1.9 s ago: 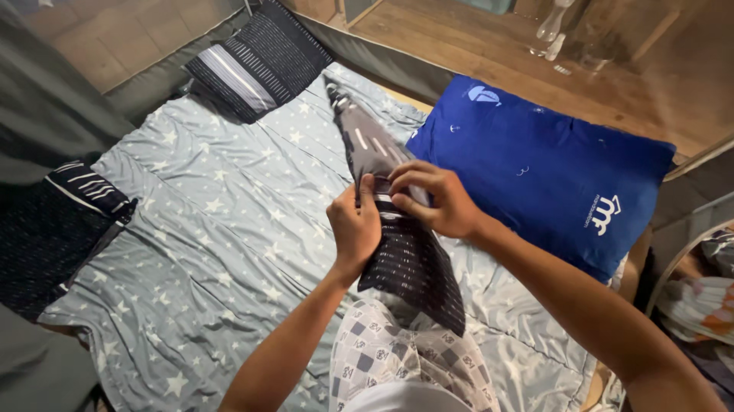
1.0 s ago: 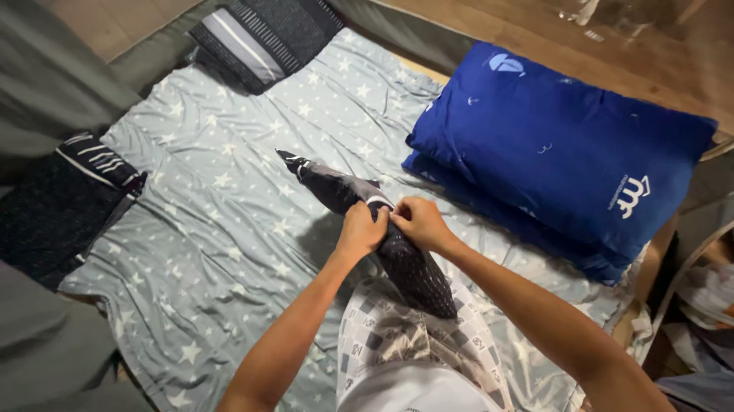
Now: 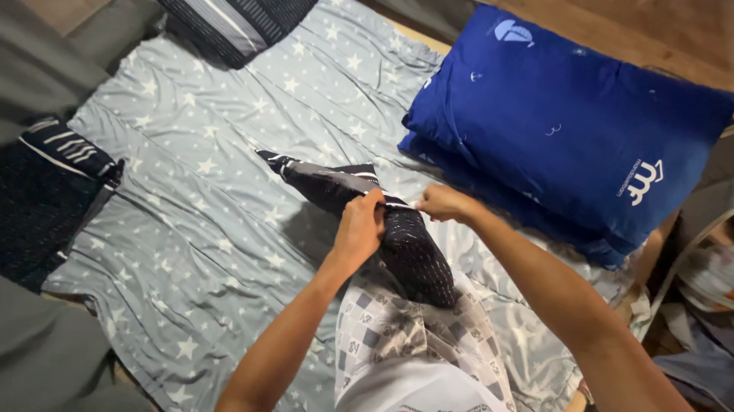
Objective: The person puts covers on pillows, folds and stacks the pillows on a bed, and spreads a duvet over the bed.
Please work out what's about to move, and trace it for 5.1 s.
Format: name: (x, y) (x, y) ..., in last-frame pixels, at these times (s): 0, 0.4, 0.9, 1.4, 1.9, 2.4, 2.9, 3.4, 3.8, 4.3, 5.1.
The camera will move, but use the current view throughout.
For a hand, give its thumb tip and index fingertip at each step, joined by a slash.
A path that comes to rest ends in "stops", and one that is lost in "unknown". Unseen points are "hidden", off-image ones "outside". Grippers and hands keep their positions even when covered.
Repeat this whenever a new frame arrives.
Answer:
black and grey striped pillowcase: (378, 223) (374, 231) (363, 211) (389, 197) (417, 238) (419, 244) (422, 231) (405, 213) (383, 214) (402, 228) (383, 220)
plain dark grey pillow: hidden hidden hidden hidden hidden hidden hidden hidden (403, 190) (441, 229) (418, 203)
left hand: (382, 209)/(381, 202) (366, 218)/(369, 210) (326, 170)/(328, 166) (363, 180)/(361, 180) (466, 294)/(464, 287) (466, 281)/(468, 281) (485, 226)/(457, 223) (416, 174)/(411, 185) (367, 140)/(370, 153) (419, 206)/(404, 214) (373, 219)/(367, 227)
right hand: (415, 204)/(427, 214) (438, 258)/(444, 264) (436, 247)/(438, 253) (512, 188)/(490, 200) (469, 226)/(496, 207) (508, 250)/(517, 223) (501, 228)/(497, 200) (457, 213)/(447, 209) (458, 220)/(445, 214) (473, 174)/(471, 167) (488, 140)/(480, 134)

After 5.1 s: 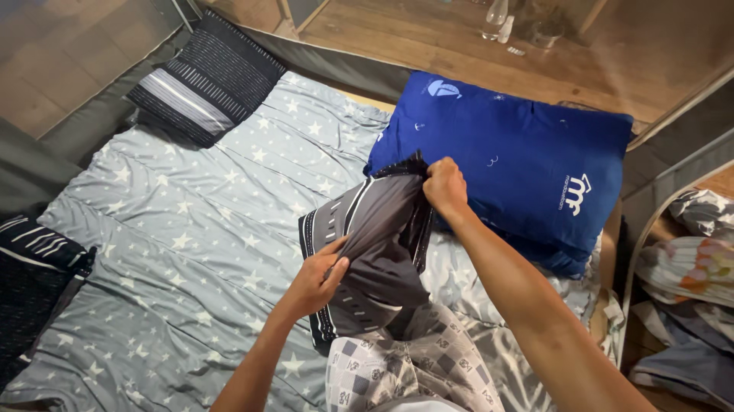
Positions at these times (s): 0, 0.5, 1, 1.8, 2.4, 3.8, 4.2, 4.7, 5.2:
black and grey striped pillowcase: (356, 261) (350, 260) (347, 263) (347, 270) (367, 278) (346, 222) (335, 220) (383, 233) (355, 243)
plain dark grey pillow: (384, 240) (371, 240) (367, 240) (373, 238) (441, 265) (450, 209) (458, 203) (477, 214) (446, 222)
left hand: (345, 259)/(341, 268) (326, 266)/(324, 275) (317, 265)/(326, 264) (330, 257)/(338, 251) (359, 265)/(358, 261) (245, 235)/(249, 242) (223, 228)/(230, 238) (267, 203)/(282, 209) (259, 238)/(264, 238)
right hand: (436, 179)/(428, 174) (428, 181)/(422, 176) (425, 188)/(422, 182) (390, 203)/(398, 196) (430, 238)/(444, 245) (470, 187)/(454, 195) (488, 187)/(477, 193) (516, 210)/(505, 215) (471, 245)/(472, 193)

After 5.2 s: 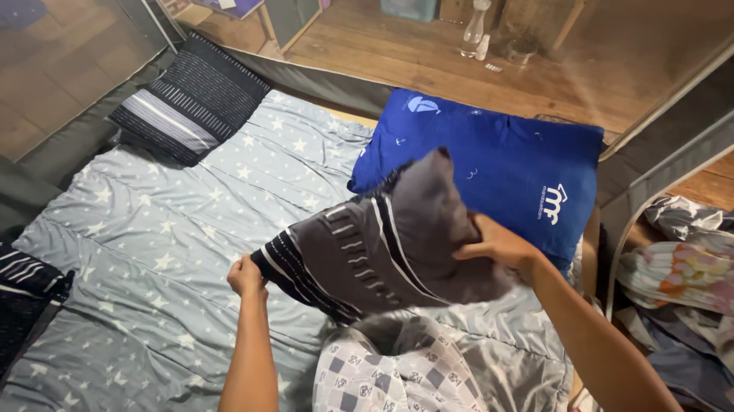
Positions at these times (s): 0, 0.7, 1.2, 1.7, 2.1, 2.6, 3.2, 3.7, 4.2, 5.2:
black and grey striped pillowcase: (344, 257) (361, 259) (339, 248) (303, 268) (293, 272) (315, 249) (324, 245) (339, 266) (347, 267) (311, 247)
plain dark grey pillow: (434, 235) (465, 238) (445, 220) (385, 230) (364, 243) (407, 215) (409, 236) (414, 224) (440, 245) (431, 221)
left hand: (247, 255)/(252, 256) (238, 248)/(245, 254) (220, 254)/(230, 263) (347, 187)/(344, 193) (294, 219)/(292, 228) (228, 261)/(210, 270) (264, 267)/(276, 265) (277, 268)/(280, 268) (254, 255)/(274, 268) (174, 264)/(195, 265)
right hand: (459, 257)/(458, 206) (478, 202)/(493, 195) (460, 187)/(468, 178) (391, 216)/(399, 197) (374, 237)/(378, 214) (436, 170)/(439, 165) (449, 161)/(436, 175) (421, 233)/(424, 206) (439, 213)/(456, 217) (503, 167)/(509, 190)

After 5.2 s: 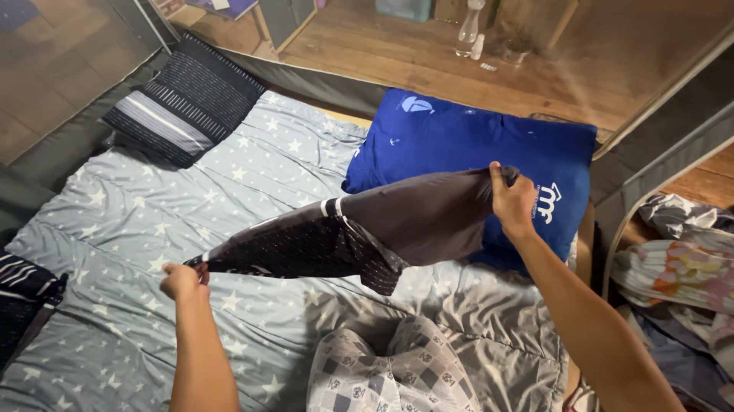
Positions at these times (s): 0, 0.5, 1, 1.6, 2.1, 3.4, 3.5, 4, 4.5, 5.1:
black and grey striped pillowcase: (304, 246) (320, 280) (347, 289) (349, 290) (343, 289) (312, 221) (292, 225) (225, 213) (205, 229) (118, 278)
plain dark grey pillow: (422, 217) (440, 267) (441, 276) (439, 272) (435, 276) (460, 255) (451, 254) (427, 232) (422, 228) (454, 212)
left hand: (165, 266)/(187, 267) (232, 246)/(238, 244) (287, 286)/(285, 286) (314, 343)/(302, 349) (286, 331)/(286, 336) (184, 171)/(197, 161) (148, 179)/(155, 169) (37, 201)/(42, 183) outside/(12, 209) outside
right hand: (492, 163)/(499, 185) (481, 194)/(474, 208) (455, 269)/(463, 261) (441, 315)/(437, 283) (430, 318)/(425, 286) (474, 234)/(448, 213) (475, 228)/(449, 216) (461, 210)/(439, 202) (483, 200)/(452, 190) (541, 188)/(525, 179)

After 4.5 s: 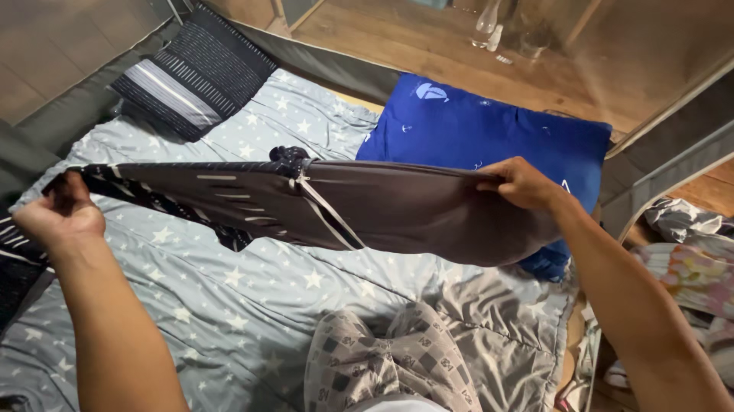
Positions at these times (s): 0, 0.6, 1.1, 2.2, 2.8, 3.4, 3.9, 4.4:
black and grey striped pillowcase: (218, 204) (132, 245) (95, 236) (409, 174) (516, 187) outside outside outside
plain dark grey pillow: (436, 213) (467, 202) (436, 209) (463, 207) stops
left hand: (23, 183)/(37, 168) outside/(10, 184) outside/(15, 140) (386, 88)/(404, 94) (477, 159)/(466, 141) (666, 267)/(667, 233) (602, 231)/(605, 208) (396, 176)/(389, 168)
right hand: (497, 190)/(468, 179) (555, 183)/(539, 174) (479, 190)/(468, 181) (418, 186)/(408, 184) (604, 198)/(597, 181) outside outside (524, 240)/(535, 220)

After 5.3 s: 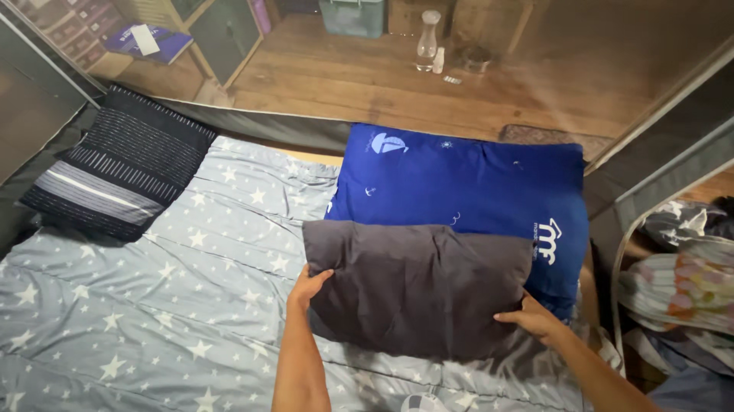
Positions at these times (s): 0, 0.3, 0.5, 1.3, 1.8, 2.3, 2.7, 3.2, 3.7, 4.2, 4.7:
plain dark grey pillow: (415, 288) (414, 273) (436, 237) (460, 185) (458, 188) (458, 188) (458, 188) (458, 188) hidden hidden hidden
left hand: (334, 270)/(318, 262) (320, 245)/(316, 239) (328, 197)/(325, 193) (435, 211)/(415, 181) (399, 216)/(387, 187) (223, 216)/(195, 194) (55, 249)/outside outside (110, 162)/(57, 154) (79, 165)/(37, 169) (87, 170)/(88, 179)
right hand: (496, 316)/(512, 285) (512, 293)/(515, 260) (545, 226)/(559, 208) (512, 204)/(529, 178) (509, 202)/(532, 175) (338, 182)/(353, 146) (199, 167)/(203, 126) (130, 151)/(124, 112) (151, 109)/(140, 69) (161, 104)/(154, 67) (121, 135)/(137, 111)

